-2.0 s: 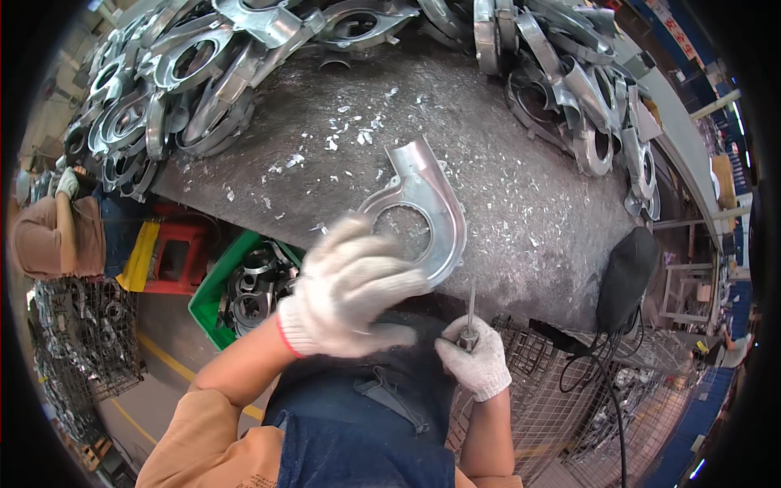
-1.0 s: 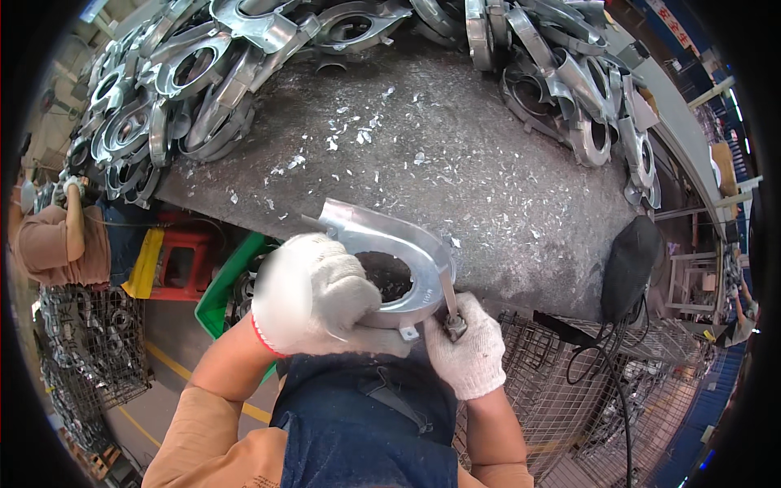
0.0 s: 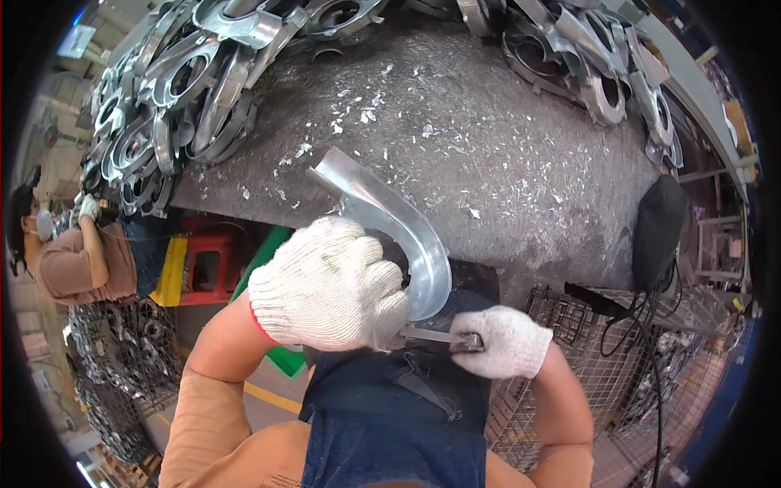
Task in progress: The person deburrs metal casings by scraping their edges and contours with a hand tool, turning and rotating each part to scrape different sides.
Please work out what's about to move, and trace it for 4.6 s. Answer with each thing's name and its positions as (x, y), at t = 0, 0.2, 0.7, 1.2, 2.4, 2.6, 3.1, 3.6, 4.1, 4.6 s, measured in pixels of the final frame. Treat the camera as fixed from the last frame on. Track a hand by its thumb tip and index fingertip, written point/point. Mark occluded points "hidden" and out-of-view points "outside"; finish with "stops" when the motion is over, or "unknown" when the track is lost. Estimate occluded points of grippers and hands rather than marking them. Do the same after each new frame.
silver spiral metal casing: (393, 244) (393, 244) (397, 242) (397, 237) (415, 231) (410, 236) (409, 242) (423, 214) (425, 232) (422, 230)
metal hand scraper: (449, 338) (442, 338) (440, 346) (458, 330) (437, 307) (453, 284) (455, 320) (477, 282) (501, 283) (496, 282)
left hand: (381, 327)/(377, 304) (376, 327)/(375, 304) (386, 329)/(369, 294) (393, 336)/(372, 299) (406, 327)/(389, 274) (400, 328)/(379, 280) (428, 312)/(397, 300) (399, 273)/(409, 246) (430, 302)/(430, 282) (443, 294)/(441, 285)
right hand: (456, 358)/(457, 346) (459, 353)/(456, 342) (452, 350)/(454, 344) (473, 339)/(472, 331) (459, 313)/(464, 298) (456, 303)/(463, 288) (435, 353)/(433, 334) (461, 305)/(466, 290) (469, 294)/(476, 284) (481, 288)/(487, 282)

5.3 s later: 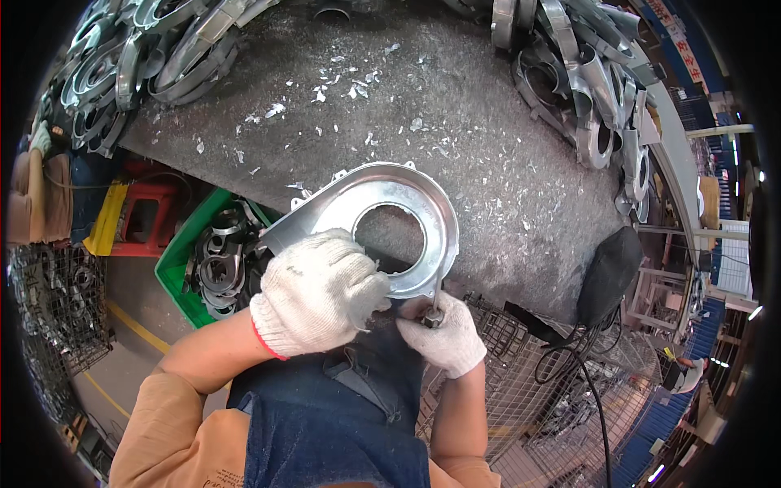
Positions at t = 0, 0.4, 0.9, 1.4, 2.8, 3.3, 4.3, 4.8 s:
silver spiral metal casing: (376, 233) (379, 222) (379, 222) (379, 222) (369, 236) (381, 261) (378, 258) (385, 256)
metal hand scraper: (434, 307) (435, 319) (360, 360) (368, 349) (408, 317) (407, 340) (412, 352) (409, 329)
left hand: (370, 303)/(380, 284) (365, 310)/(383, 279) (349, 328)/(359, 341) (360, 352)/(348, 319) (310, 258)/(298, 240) (281, 306)/(312, 271) (289, 297)/(301, 264) (314, 289)/(314, 266)
right hand: (400, 324)/(405, 310) (403, 346)/(407, 333) (340, 378)/(350, 320) (334, 370)/(364, 312) (402, 354)/(412, 324) (422, 366)/(439, 343) (406, 372)/(423, 359) (424, 347)/(445, 338)

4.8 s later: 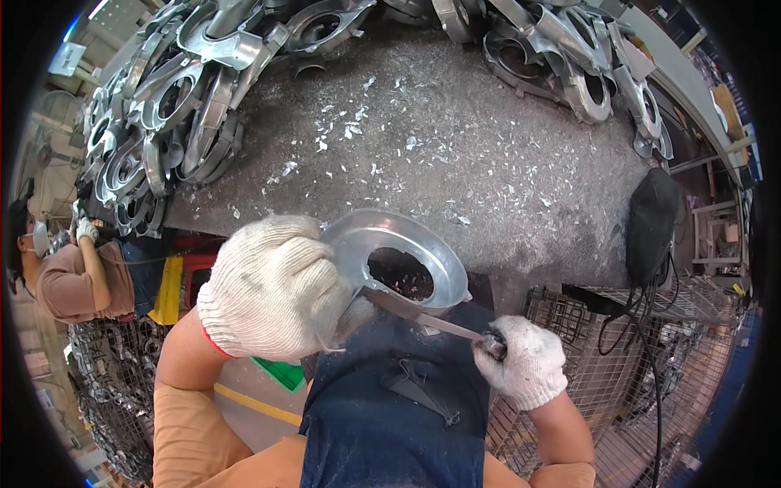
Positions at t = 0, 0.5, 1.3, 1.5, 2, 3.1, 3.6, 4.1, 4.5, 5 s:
silver spiral metal casing: (388, 262) (386, 262) (420, 278) (431, 275) (433, 270) (418, 268) (413, 274) (394, 267) (364, 263) (381, 269)
metal hand scraper: (456, 331) (468, 310) (461, 326) (482, 317) (480, 312) (447, 327) (426, 365) (402, 389) (410, 304) (444, 304)
left hand: (345, 306)/(338, 286) (339, 309)/(330, 291) (396, 377)/(397, 345) (433, 367)/(427, 338) (444, 374)/(440, 336) (391, 370)/(398, 331) (375, 369)/(381, 329) (357, 350)/(353, 311) (318, 313)/(317, 298) (331, 322)/(327, 307)
right hand: (475, 345)/(494, 332) (457, 332)/(478, 316) (444, 351)/(464, 330) (462, 338)/(482, 319) (461, 359)/(464, 340) (435, 370)/(441, 345) (413, 392)/(430, 368) (398, 412)/(417, 384) (397, 357)/(405, 350) (414, 350)/(420, 339)

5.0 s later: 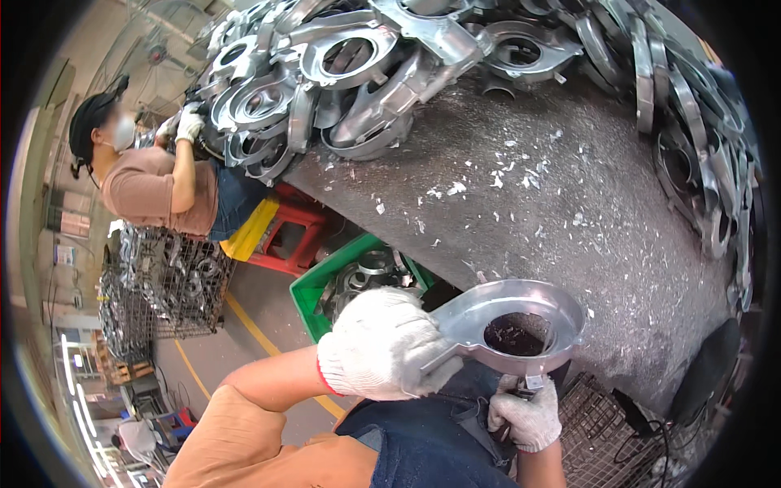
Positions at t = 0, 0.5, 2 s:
silver spiral metal casing: (503, 327) (511, 332) (295, 282)
metal hand scraper: (531, 372) (534, 375) (520, 400)
left hand: (441, 360)/(447, 348) (453, 365)/(454, 353) (245, 279)/(244, 290)
right hand: (486, 402)/(496, 394) (484, 406)/(492, 396) (490, 404)/(538, 363)

